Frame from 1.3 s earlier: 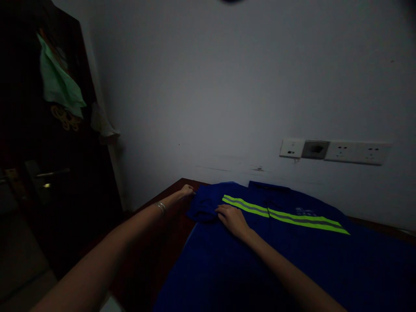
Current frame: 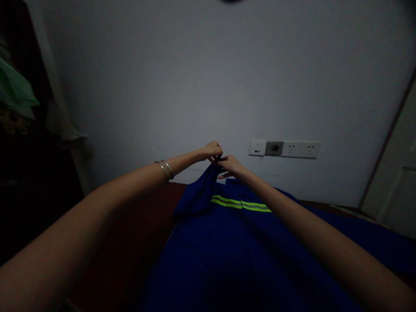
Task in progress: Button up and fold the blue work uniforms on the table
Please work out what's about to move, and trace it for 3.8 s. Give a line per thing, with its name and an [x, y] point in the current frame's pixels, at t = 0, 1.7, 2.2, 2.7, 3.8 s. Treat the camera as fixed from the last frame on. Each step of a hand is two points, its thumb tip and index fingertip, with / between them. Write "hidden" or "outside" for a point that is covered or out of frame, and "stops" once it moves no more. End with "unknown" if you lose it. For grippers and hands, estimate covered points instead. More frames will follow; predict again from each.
dark blue work jacket with reflective stripe: [244, 247] [248, 242] [247, 240] [247, 238] [246, 245]
left hand: [222, 157]/[223, 153] [203, 187]/[200, 190] [204, 184]/[200, 187] [203, 185]/[201, 187] [191, 217]/[191, 216]
right hand: [216, 166]/[215, 164] [299, 234]/[305, 234] [301, 240]/[301, 242] [315, 250]/[313, 251] [306, 290]/[285, 272]

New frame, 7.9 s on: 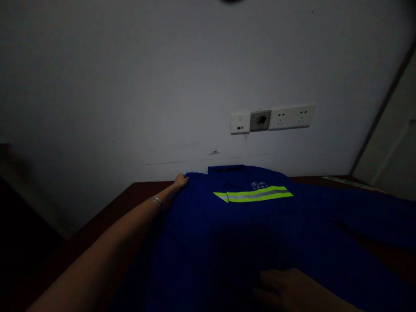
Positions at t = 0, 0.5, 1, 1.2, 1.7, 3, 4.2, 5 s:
dark blue work jacket with reflective stripe: [237, 241] [236, 239] [238, 241] [237, 241] [237, 241] [237, 244] [234, 250] [234, 254]
left hand: [189, 178]/[186, 181] [188, 178]/[188, 180] [189, 178]/[188, 180] [190, 176]/[188, 178] [192, 178]/[190, 177] [184, 187]/[180, 194] [163, 219]/[157, 224] [158, 228]/[155, 228]
right hand: [270, 300]/[262, 305] [167, 238]/[170, 233] unknown

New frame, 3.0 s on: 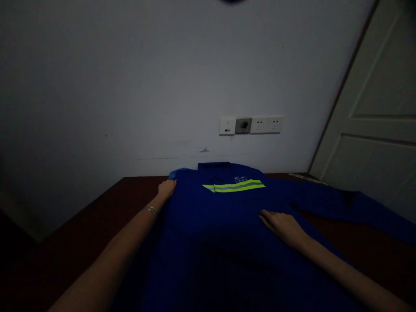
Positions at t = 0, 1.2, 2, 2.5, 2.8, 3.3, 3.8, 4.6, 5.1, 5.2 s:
left hand: [177, 181]/[172, 187] [157, 207]/[151, 212] [152, 215]/[150, 215] unknown
right hand: [262, 218]/[262, 218] [247, 249]/[238, 227] [262, 279]/[245, 254] [263, 250]/[255, 222] [266, 252]/[262, 224] [312, 235]/[299, 222] [358, 211]/[349, 199] [355, 211]/[353, 211] unknown

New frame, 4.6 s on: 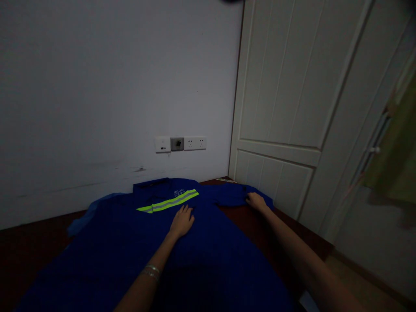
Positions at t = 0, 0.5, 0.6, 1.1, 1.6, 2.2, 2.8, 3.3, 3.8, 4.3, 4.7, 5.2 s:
dark blue work jacket with reflective stripe: [161, 250] [161, 248] [161, 248] [161, 250] [168, 254] [160, 262] [159, 253] [160, 253] [158, 254] [159, 254] [158, 249] [162, 239]
left hand: [193, 216]/[193, 209] [194, 216]/[193, 210] [193, 216]/[193, 210] [197, 192]/[199, 191] [174, 147]/[192, 156] [131, 181]/[133, 177] [63, 269]/[64, 261] [63, 279]/[64, 268] [49, 292]/[48, 281] [49, 302]/[51, 286] [130, 215]/[130, 212] [186, 185]/[185, 186]

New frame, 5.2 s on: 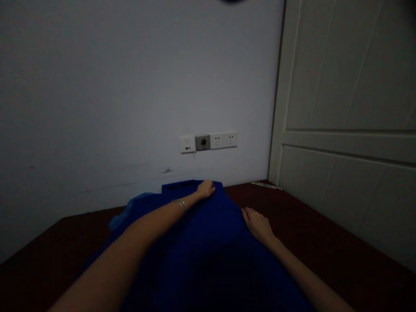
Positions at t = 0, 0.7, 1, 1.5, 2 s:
dark blue work jacket with reflective stripe: [190, 245] [188, 242] [188, 243] [188, 246] [186, 262]
left hand: [214, 189]/[213, 190] [222, 184]/[220, 182] [219, 181]/[219, 180] [226, 185]/[224, 183] [187, 269]/[199, 246]

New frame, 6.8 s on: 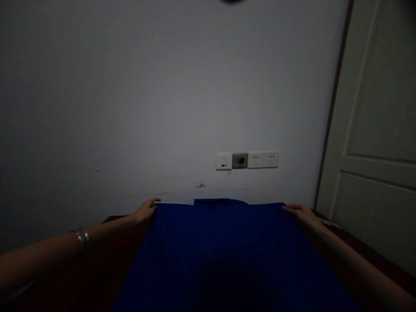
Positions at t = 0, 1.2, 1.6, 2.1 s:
dark blue work jacket with reflective stripe: [224, 256] [223, 249] [221, 247] [218, 249]
left hand: [157, 207]/[162, 202] [163, 213]/[161, 215] [149, 242]/[138, 249] [136, 286]/[119, 296]
right hand: [280, 206]/[279, 210] [278, 213]/[281, 215] [320, 250]/[322, 255] [318, 270]/[321, 278]

